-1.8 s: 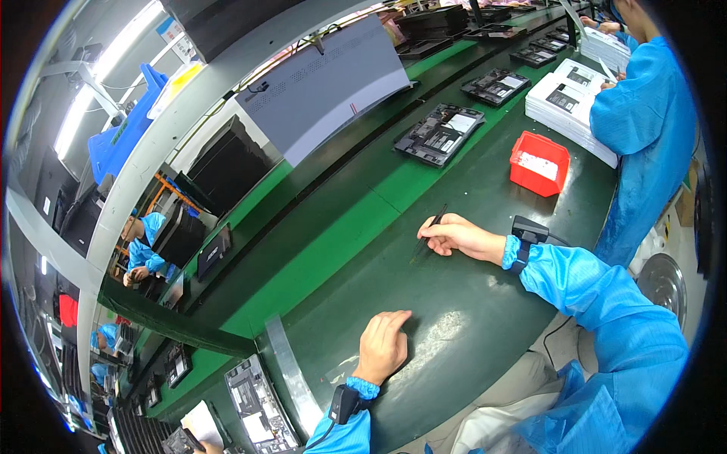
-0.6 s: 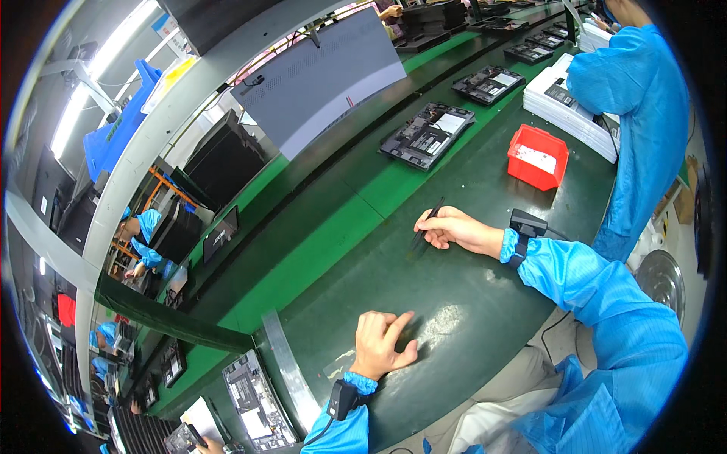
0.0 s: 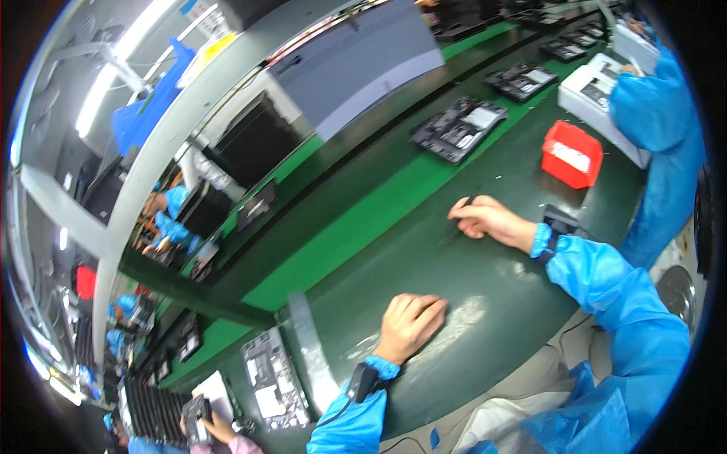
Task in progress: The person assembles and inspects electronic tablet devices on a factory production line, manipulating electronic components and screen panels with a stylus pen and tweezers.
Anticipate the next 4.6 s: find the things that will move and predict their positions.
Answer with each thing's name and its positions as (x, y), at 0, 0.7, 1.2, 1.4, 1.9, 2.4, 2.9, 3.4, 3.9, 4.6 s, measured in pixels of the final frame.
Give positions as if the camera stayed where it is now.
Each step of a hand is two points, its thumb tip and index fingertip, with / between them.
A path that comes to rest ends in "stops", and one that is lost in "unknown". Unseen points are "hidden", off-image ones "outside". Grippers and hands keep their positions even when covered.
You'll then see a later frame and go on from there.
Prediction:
black tweezers: (463, 212) (463, 210) (463, 208) (459, 214) (454, 213) (458, 227) (455, 219) (458, 219) (463, 226) (461, 219)
clear film strip with yellow tape pieces: (393, 333) (393, 333) (393, 333) (393, 333) (437, 295) (441, 304) (433, 299) (434, 297) (424, 322) (411, 325)
left hand: (437, 311)/(443, 301) (421, 324)/(436, 294) (422, 308)/(437, 291) (430, 304)/(436, 293) (421, 313)/(422, 298) (447, 336)/(427, 306) (417, 317)/(426, 297) (422, 315)/(432, 295) (434, 312)/(436, 295) (443, 306)/(436, 291)

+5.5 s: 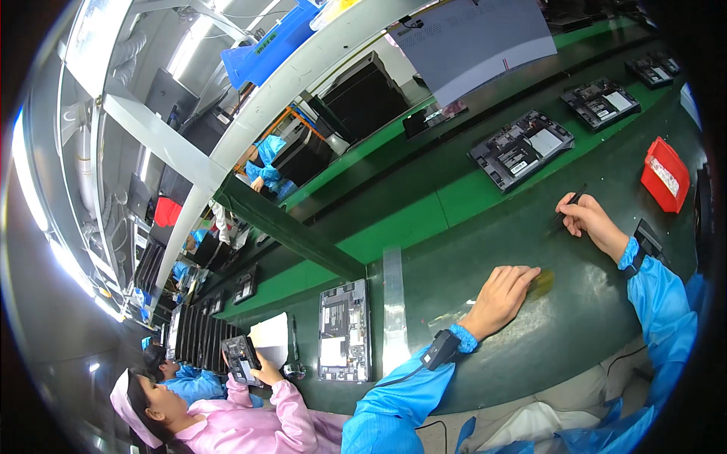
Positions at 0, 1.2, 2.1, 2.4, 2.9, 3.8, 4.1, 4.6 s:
black tweezers: (568, 209) (567, 208) (574, 197) (566, 201) (566, 199) (572, 198) (566, 176) (565, 185)
clear film strip with yellow tape pieces: (505, 297) (500, 297) (534, 289) stops
open tablet chassis with battery: (521, 150) (521, 150) (521, 150) (495, 161) (494, 114) (570, 121) stops
left hand: (527, 287)/(536, 269) (530, 297)/(530, 282) (513, 254)/(492, 219) (456, 170)/(451, 181) (447, 132)/(452, 133) (492, 200)/(496, 202) (510, 253)/(506, 252) (497, 256)/(505, 239)
right hand: (563, 206)/(562, 212) (560, 208)/(557, 215) (566, 195)/(562, 203) (561, 198)/(556, 207) (560, 198)/(557, 210) (564, 195)/(562, 203) (563, 171)/(562, 178) (560, 178)/(560, 185)

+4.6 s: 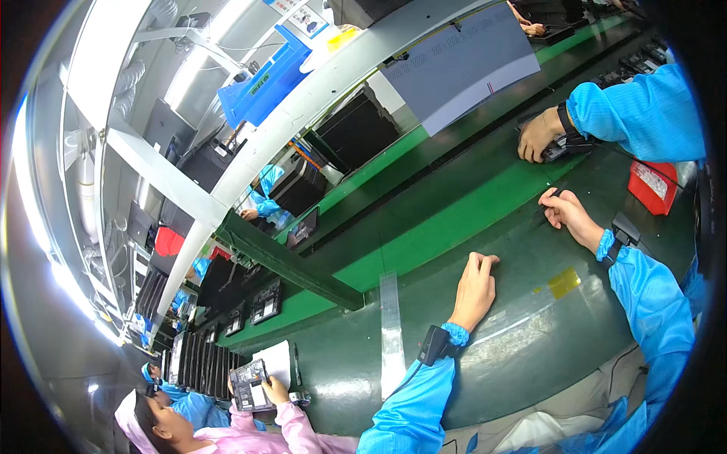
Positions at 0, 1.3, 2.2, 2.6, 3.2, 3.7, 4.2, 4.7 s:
left hand: (487, 278)/(494, 261) (493, 274)/(495, 262) (493, 273)/(495, 262) (492, 272)/(494, 261) (492, 273)/(494, 261) (468, 266)/(465, 254) (387, 271)/(384, 268) (380, 288)/(372, 287)

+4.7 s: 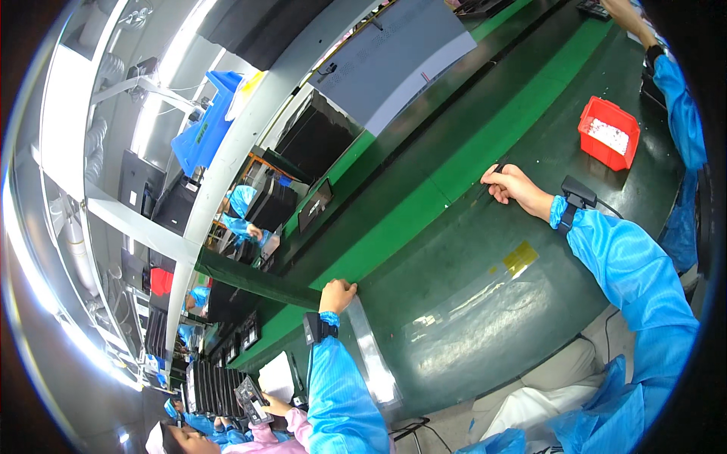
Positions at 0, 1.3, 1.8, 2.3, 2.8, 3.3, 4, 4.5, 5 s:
left hand: (355, 288)/(349, 288) (360, 305)/(348, 292) (354, 316)/(343, 291) (351, 317)/(345, 289) (364, 359)/(345, 350) (390, 384)/(359, 381) (389, 413)/(379, 390) (388, 412)/(382, 388) (377, 385)/(370, 369)

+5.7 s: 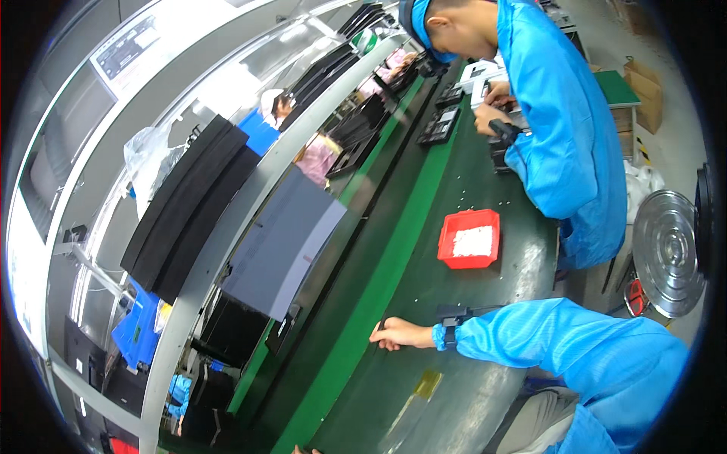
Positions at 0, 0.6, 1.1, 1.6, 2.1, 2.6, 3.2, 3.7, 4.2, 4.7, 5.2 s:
left hand: (316, 450)/(298, 446) (327, 400)/(318, 397) (325, 408)/(318, 404) (316, 453)/(308, 450) outside/(307, 451) (313, 452)/(307, 451) outside outside outside outside outside
right hand: (371, 337)/(374, 341) (363, 338)/(367, 342) (364, 342)/(369, 345) (374, 327)/(381, 332) (374, 327)/(381, 332) (376, 326)/(382, 332) (376, 327)/(384, 333) (376, 322)/(381, 327) (375, 324)/(382, 330) stops

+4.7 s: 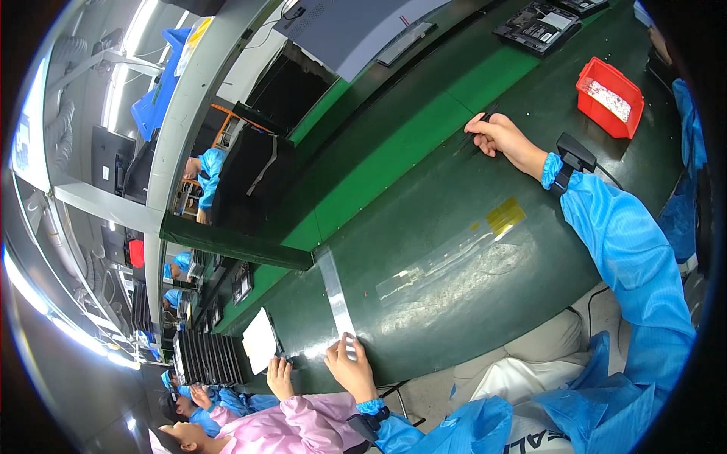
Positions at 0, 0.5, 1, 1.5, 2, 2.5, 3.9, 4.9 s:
black tweezers: (477, 126) (477, 125) (533, 96) (562, 101) (566, 90) (544, 98) (480, 133) (447, 164)
open tablet chassis with battery: (537, 27) (537, 27) (537, 27) (540, 25) (430, 128) (432, 189) (443, 228) (442, 233)
left hand: (356, 343)/(345, 336) (348, 334)/(333, 329) (395, 103)/(408, 95) (504, 46)/(503, 46) (380, 159)/(386, 156) (384, 241)/(375, 227) (466, 212)/(454, 193) (473, 235)/(480, 211)
right hand: (470, 124)/(470, 134) (468, 124)/(468, 132) (517, 89)/(519, 93) (546, 90)/(549, 87) (546, 76)/(547, 73) (525, 93)/(525, 94) (477, 141)/(472, 131) (454, 176)/(441, 142)

